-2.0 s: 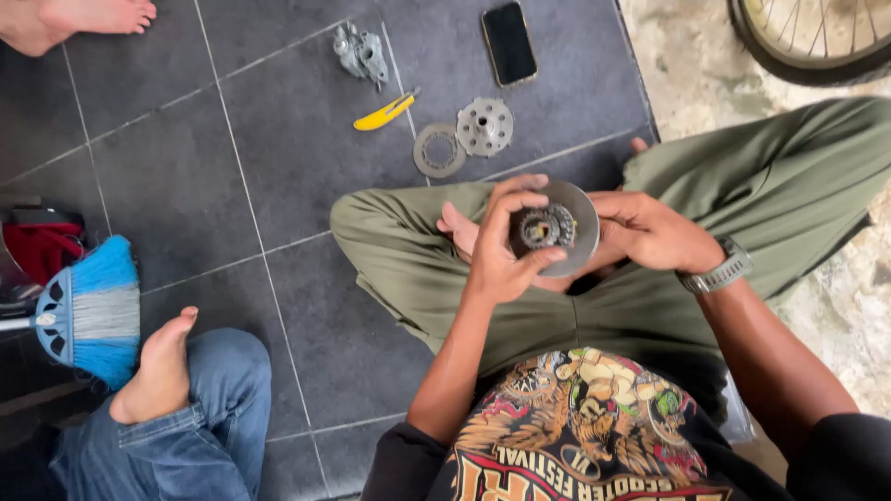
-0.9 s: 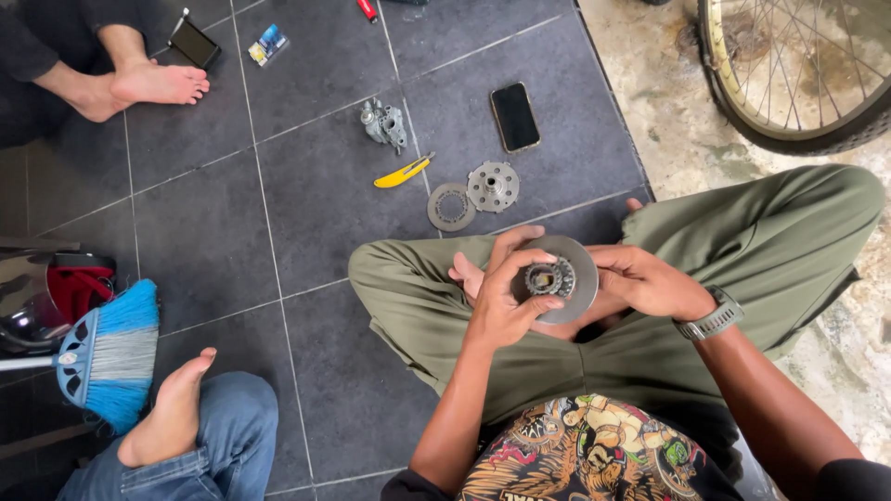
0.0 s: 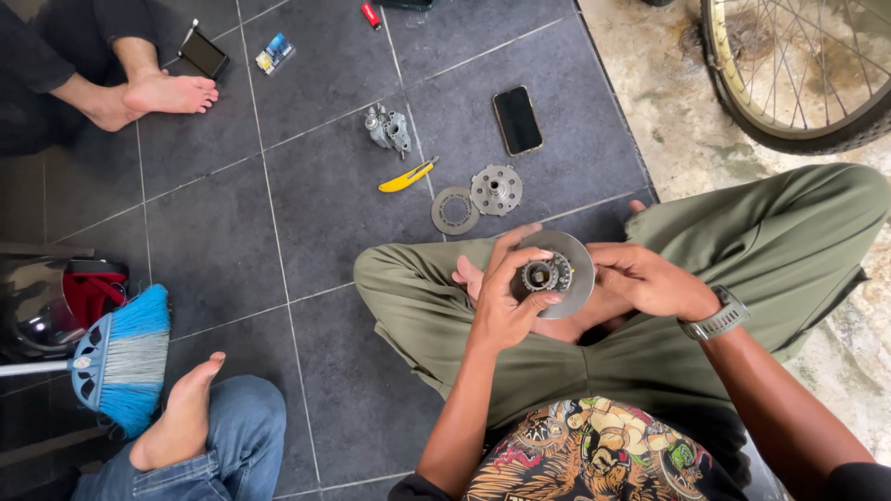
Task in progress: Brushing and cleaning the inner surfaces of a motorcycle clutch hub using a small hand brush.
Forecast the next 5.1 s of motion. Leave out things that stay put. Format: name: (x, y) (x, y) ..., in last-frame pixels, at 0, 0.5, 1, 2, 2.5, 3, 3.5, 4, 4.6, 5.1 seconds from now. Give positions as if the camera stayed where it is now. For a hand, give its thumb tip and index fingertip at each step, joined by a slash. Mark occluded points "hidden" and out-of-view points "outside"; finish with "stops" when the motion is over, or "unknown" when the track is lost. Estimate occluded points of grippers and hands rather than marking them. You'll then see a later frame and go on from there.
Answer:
round metal clutch hub with gear: (551, 276) (559, 278) (558, 281) (572, 287) (573, 280) (562, 281) (573, 289) (579, 292) (585, 298) (585, 298)
small yellow hand brush: hidden hidden hidden hidden (542, 282) (543, 280) (546, 286) (552, 294) (559, 298) (564, 299)
left hand: (561, 296)/(551, 254) (562, 298)/(559, 255) (558, 299)/(559, 256) (571, 306)/(574, 264) (575, 291)/(562, 261) (571, 305)/(559, 261) (559, 291)/(568, 268) (584, 305)/(570, 278) (589, 310)/(580, 283) (592, 319)/(584, 280)
right hand: (596, 269)/(572, 279) (598, 273)/(578, 284) (598, 272)/(577, 284) (602, 276)/(583, 294) (594, 274)/(585, 298) (598, 277)/(577, 296) (600, 276)/(574, 289) (604, 288)/(598, 311) (607, 291)/(601, 314) (612, 292)/(594, 309)

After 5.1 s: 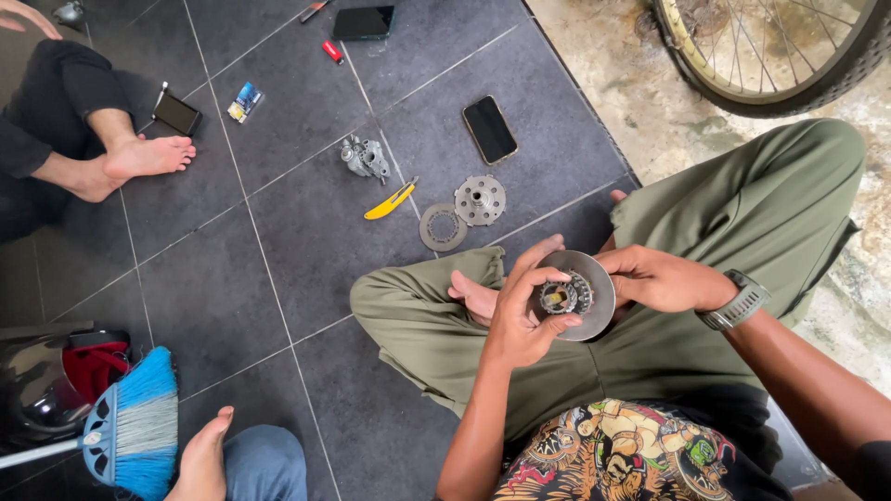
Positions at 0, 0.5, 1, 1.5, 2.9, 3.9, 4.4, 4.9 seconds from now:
round metal clutch hub with gear: (572, 295) (560, 293) (567, 290) (563, 285) (573, 294) (578, 327) (570, 316) (660, 266)
left hand: (582, 316)/(567, 278) (567, 315)/(552, 277) (566, 304)/(556, 269) (576, 303)/(553, 271) (584, 316)/(563, 263) (590, 355)/(569, 305) (582, 341)/(566, 297) (668, 304)/(654, 240)
right hand: (601, 283)/(587, 303) (597, 277)/(576, 302) (598, 276)/(585, 299) (597, 277)/(581, 303) (596, 275)/(580, 300) (599, 298)/(589, 325) (587, 289)/(595, 322) (686, 278)/(659, 275)

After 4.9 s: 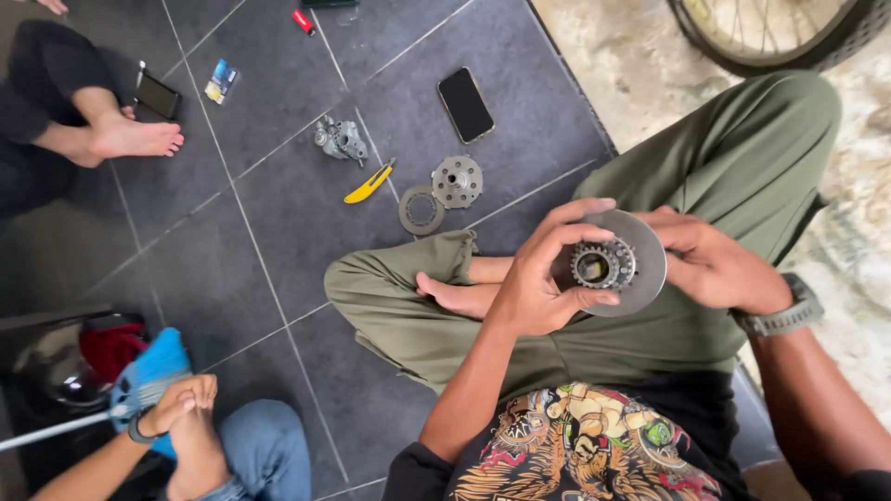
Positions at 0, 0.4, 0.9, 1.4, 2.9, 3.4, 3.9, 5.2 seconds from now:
round metal clutch hub with gear: (613, 263) (590, 261) (563, 254) (527, 213) (556, 230) (516, 239) (490, 248) (491, 248)
left hand: (619, 302)/(606, 237) (597, 299)/(582, 245) (572, 293)/(554, 238) (544, 255)/(526, 204) (567, 264)/(544, 215) (539, 270)/(512, 228) (510, 277)/(487, 232) (507, 280)/(492, 234)
right hand: (651, 265)/(624, 261) (617, 266)/(602, 270) (593, 254)/(578, 259) (568, 231)/(576, 241) (585, 229)/(572, 247) (566, 238)/(561, 254) (543, 242)/(557, 264) (532, 233)/(566, 262)

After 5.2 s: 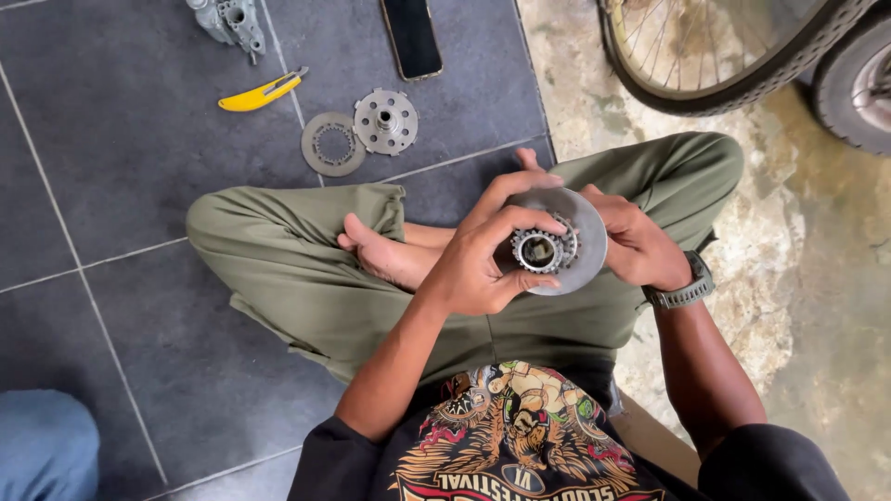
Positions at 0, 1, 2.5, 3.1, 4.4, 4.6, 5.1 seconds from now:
round metal clutch hub with gear: (553, 241) (524, 228) (512, 218) (514, 213) (532, 204) (535, 203) (531, 226)
left hand: (564, 279)/(566, 226) (547, 265)/(529, 218) (550, 232)/(493, 212) (556, 226)/(495, 208) (577, 219)/(517, 204) (579, 220)/(517, 205) (557, 236)/(507, 213)
right hand: (577, 229)/(593, 263) (566, 238)/(568, 252) (559, 246)/(552, 231) (549, 250)/(540, 223) (589, 288)/(584, 262) (587, 282)/(582, 256) (568, 246)/(565, 219)

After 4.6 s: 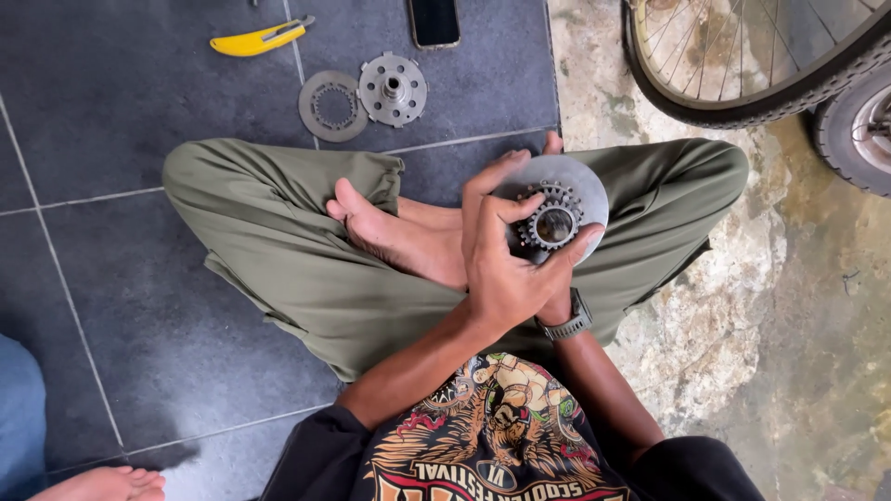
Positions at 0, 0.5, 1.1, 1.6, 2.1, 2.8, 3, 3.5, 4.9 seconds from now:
round metal clutch hub with gear: (553, 210) (543, 233) (559, 217) (547, 224) (555, 229) (546, 237) (535, 240) (508, 253) (569, 244)
left hand: (593, 233)/(536, 210) (569, 247)/(520, 217) (570, 252)/(554, 198) (574, 250)/(531, 216) (583, 252)/(535, 216) (573, 254)/(515, 227) (564, 256)/(501, 233) (542, 261)/(497, 221) (587, 262)/(563, 220)
right hand: (577, 297)/(575, 270) (562, 259)/(562, 231) (561, 259)/(565, 230) (558, 257)/(561, 227) (536, 239)/(541, 192) (514, 243)/(524, 184) (502, 247)/(517, 186) (476, 241)/(480, 194) (496, 250)/(497, 236)

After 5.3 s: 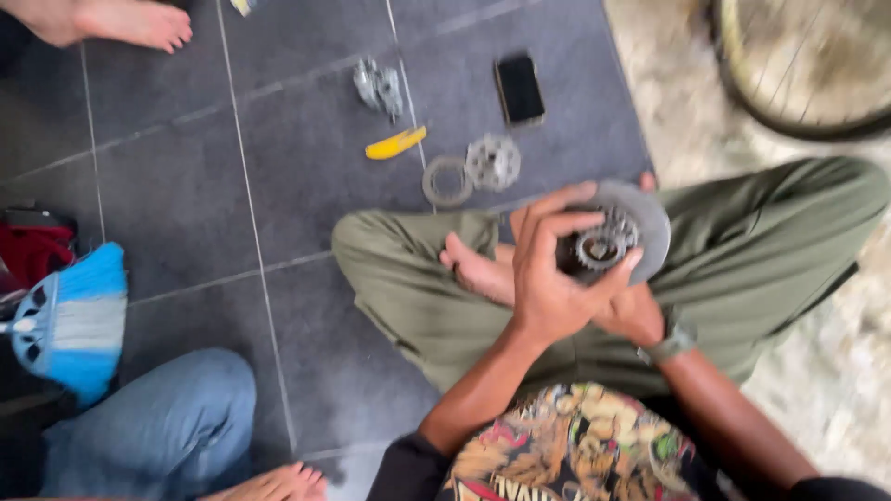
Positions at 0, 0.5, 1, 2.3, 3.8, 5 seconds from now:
round metal clutch hub with gear: (614, 234) (611, 218) (616, 223) (577, 244) (567, 253) (484, 239)
left hand: (642, 252)/(604, 218) (632, 224)/(589, 207) (639, 233)/(590, 216) (598, 255)/(556, 235) (581, 290)/(563, 237) (445, 239)/(480, 206)
right hand: (591, 279)/(590, 269) (609, 280)/(607, 275) (612, 270)/(609, 271) (595, 253)/(589, 281) (595, 260)/(603, 289) (617, 256)/(599, 256)

